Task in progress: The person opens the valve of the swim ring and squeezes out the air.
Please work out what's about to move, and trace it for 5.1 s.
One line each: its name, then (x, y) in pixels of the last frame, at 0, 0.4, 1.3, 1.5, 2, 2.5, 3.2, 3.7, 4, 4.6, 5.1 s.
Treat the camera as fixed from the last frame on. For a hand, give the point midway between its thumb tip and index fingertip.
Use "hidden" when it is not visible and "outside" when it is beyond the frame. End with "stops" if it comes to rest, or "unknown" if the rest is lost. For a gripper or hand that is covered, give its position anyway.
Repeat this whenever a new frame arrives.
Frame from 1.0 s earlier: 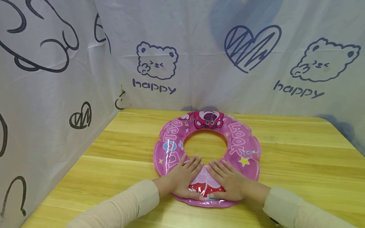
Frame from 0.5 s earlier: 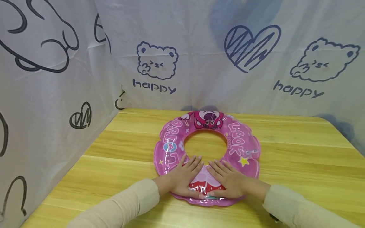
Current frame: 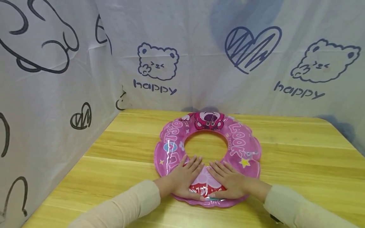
right hand: (207, 177) (208, 177) (216, 167) stops

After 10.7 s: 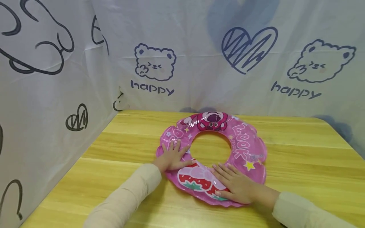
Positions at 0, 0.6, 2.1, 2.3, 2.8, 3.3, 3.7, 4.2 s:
left hand: (190, 151) (190, 146) (205, 174) unknown
right hand: (210, 177) (209, 174) (243, 136) (245, 135) (240, 144) (237, 153) (236, 156) (236, 157)

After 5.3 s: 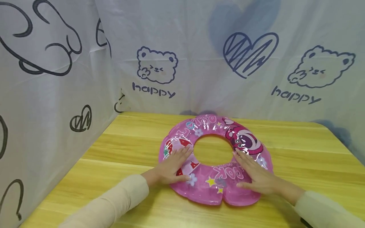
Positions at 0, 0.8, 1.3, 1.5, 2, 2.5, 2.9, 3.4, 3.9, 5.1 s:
left hand: (190, 159) (195, 167) (196, 170) (196, 171) (198, 172) (199, 174) unknown
right hand: (230, 165) (227, 170) (226, 172) (225, 172) (224, 173) (224, 174) (224, 174) (224, 176) (217, 176) (226, 167)

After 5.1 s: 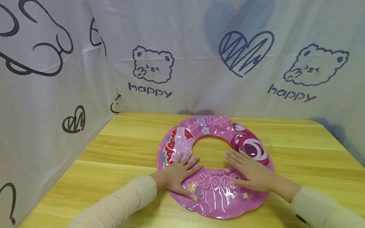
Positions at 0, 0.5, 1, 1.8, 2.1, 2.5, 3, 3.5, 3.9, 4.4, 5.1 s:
right hand: (224, 166) (235, 165) (233, 166) (230, 170) (229, 172) (224, 176) (218, 178) (208, 176) (205, 179) (202, 182) (226, 159)

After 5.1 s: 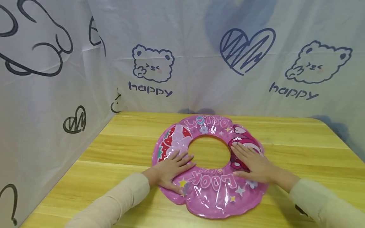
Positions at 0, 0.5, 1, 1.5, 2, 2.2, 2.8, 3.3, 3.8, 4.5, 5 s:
right hand: (228, 158) (231, 163) (229, 165) (227, 172) (222, 177) (221, 177) (217, 177) (209, 180) (196, 180) (218, 161) (235, 163)

